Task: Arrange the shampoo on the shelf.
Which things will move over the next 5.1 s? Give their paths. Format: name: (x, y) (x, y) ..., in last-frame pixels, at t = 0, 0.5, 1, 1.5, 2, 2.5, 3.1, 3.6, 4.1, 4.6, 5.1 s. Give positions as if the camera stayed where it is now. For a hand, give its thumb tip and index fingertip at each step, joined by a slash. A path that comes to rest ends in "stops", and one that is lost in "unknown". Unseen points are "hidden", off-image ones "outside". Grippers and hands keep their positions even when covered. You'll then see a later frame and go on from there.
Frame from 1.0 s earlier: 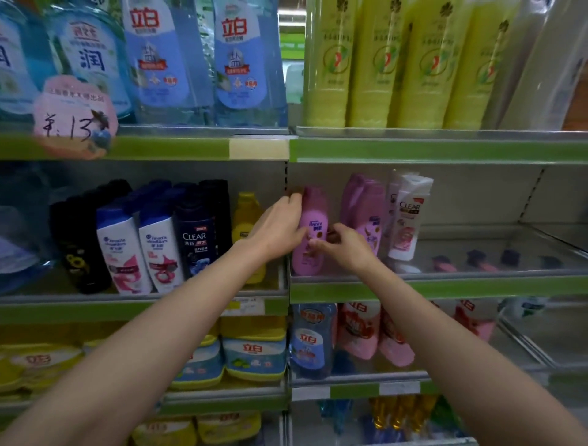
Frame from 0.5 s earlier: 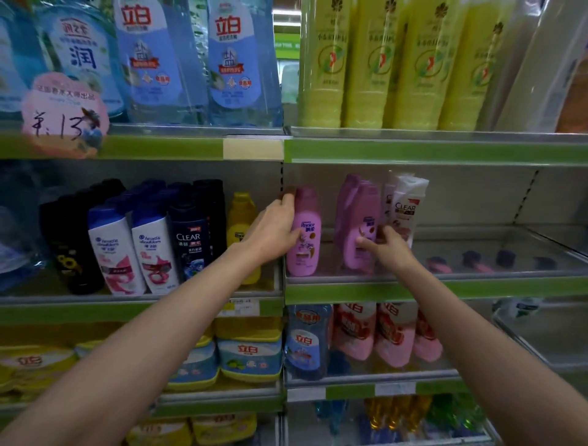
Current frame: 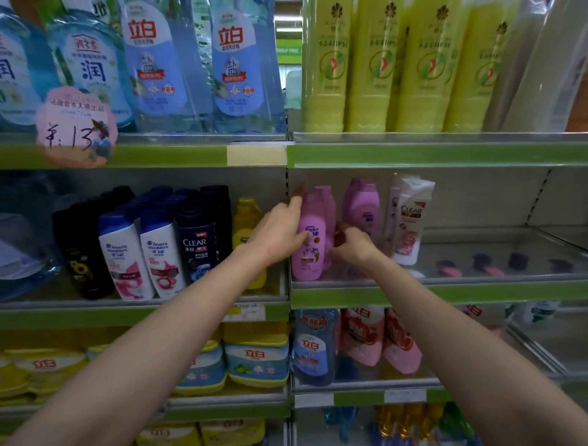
pink shampoo bottle: (365, 221) (365, 221) (362, 221) (324, 218) hidden hidden hidden hidden hidden hidden hidden
pink shampoo bottle: (351, 211) (351, 211) (351, 211) (351, 211) (351, 211) (354, 210) (320, 207) (312, 205) hidden hidden hidden
white Clear shampoo bottle: (412, 222) (412, 222) (412, 222) (412, 222) (412, 222) (412, 222) (412, 222) (412, 222) (412, 222) (411, 222) (373, 229)
left hand: (312, 230)/(301, 206) (314, 227)/(306, 199) (315, 229)/(307, 189) (314, 230)/(305, 186) (314, 227)/(306, 197) (315, 229)/(306, 189) (313, 229)/(305, 184) (314, 228)/(304, 183) (315, 226)/(309, 193) (360, 227)/(360, 200) (351, 223)/(353, 196)
right hand: (324, 251)/(329, 235) (320, 245)/(314, 233) (365, 236)/(377, 237) (336, 238)/(332, 228) (319, 235)/(314, 227) (359, 229)/(366, 214) (323, 221)/(324, 210) (318, 222)/(312, 209) (335, 224)/(335, 217) (410, 235)/(427, 228) (372, 248)/(371, 244)

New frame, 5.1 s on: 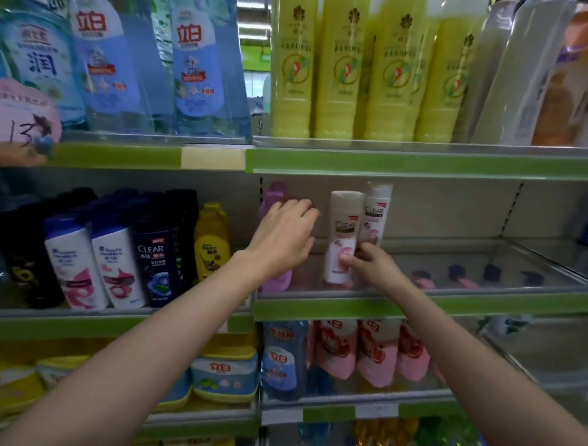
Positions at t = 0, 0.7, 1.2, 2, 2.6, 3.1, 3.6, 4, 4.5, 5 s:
white Clear shampoo bottle: (343, 238) (328, 238) (328, 235) (328, 238) (321, 239) (320, 238) (320, 238) (316, 239) (314, 239) (300, 246)
white Clear shampoo bottle: (375, 218) (374, 218) hidden hidden hidden hidden (305, 227) stops
left hand: (316, 232)/(320, 204) (322, 225)/(326, 187) (326, 226)/(325, 188) (308, 253)/(312, 212) (291, 276)/(300, 256) (286, 270)/(296, 247) (272, 284)/(284, 258) (284, 279)/(292, 260) (279, 284)/(287, 266) (193, 310)/(202, 273)
right hand: (341, 258)/(342, 254) (370, 243)/(379, 237) (335, 252)/(330, 240) (337, 265)/(326, 252) (310, 266)/(318, 248) (332, 251)/(326, 243) (328, 255)/(319, 243) (313, 274)/(314, 260) (311, 279)/(321, 263) (237, 294)/(254, 273)

